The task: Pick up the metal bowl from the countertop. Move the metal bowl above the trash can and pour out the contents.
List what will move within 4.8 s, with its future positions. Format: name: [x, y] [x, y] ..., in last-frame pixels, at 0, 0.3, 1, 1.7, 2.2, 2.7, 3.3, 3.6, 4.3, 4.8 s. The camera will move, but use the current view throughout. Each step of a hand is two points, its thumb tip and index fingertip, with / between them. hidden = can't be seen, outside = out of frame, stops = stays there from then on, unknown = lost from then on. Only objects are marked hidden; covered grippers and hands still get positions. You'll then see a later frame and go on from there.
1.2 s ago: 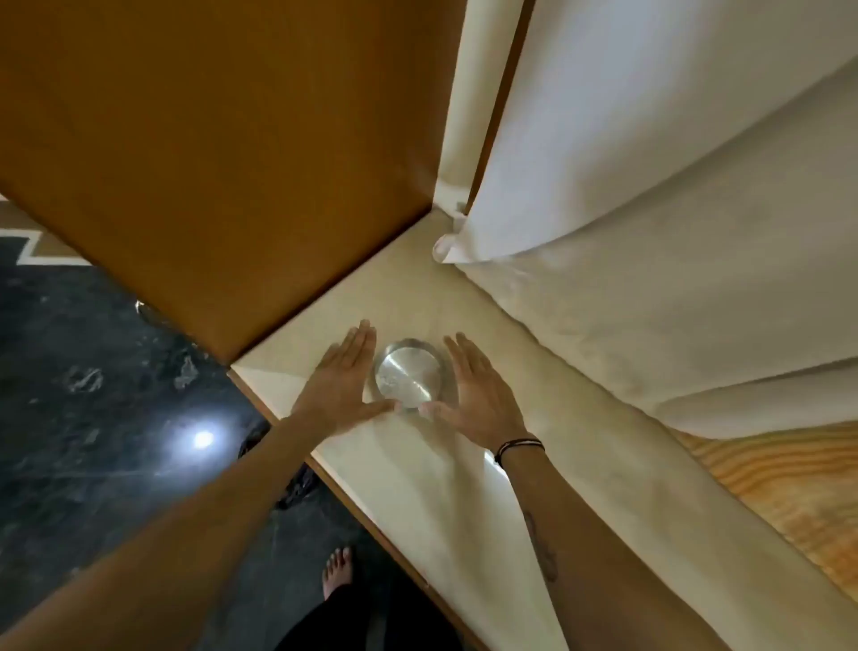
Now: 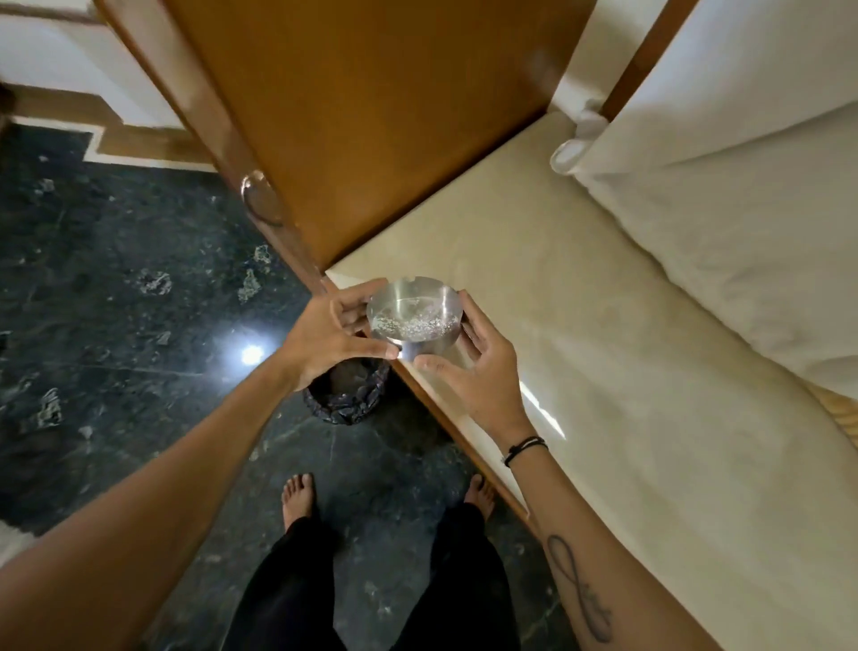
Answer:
round metal bowl: [414, 317] [296, 371] [343, 383] [354, 369] hidden hidden hidden hidden [358, 386] [305, 380]
left hand: [387, 362]/[388, 293] [260, 406]/[279, 340] [326, 392]/[332, 376] [314, 444]/[308, 436] unknown
right hand: [416, 364]/[458, 296] [283, 413]/[341, 359] [350, 389]/[355, 389] [350, 377]/[366, 375] [338, 397]/[333, 366] [340, 404]/[338, 367] [339, 410]/[347, 367] [343, 405]/[346, 368] [345, 420]/[346, 376] [323, 347]/[328, 372]

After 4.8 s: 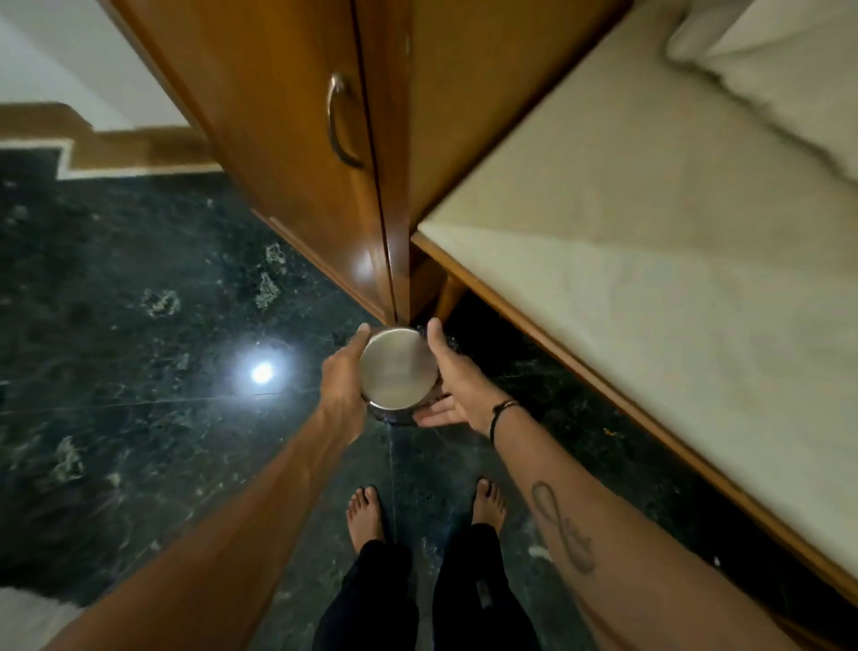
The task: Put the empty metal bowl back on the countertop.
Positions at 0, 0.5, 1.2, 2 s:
round metal bowl: [398, 370] [517, 56] outside [703, 179]
left hand: [364, 323]/[384, 342] outside/[476, 109] outside [731, 223]/[655, 162]
right hand: [422, 323]/[421, 358] outside/[532, 101] outside [706, 231]/[715, 169]

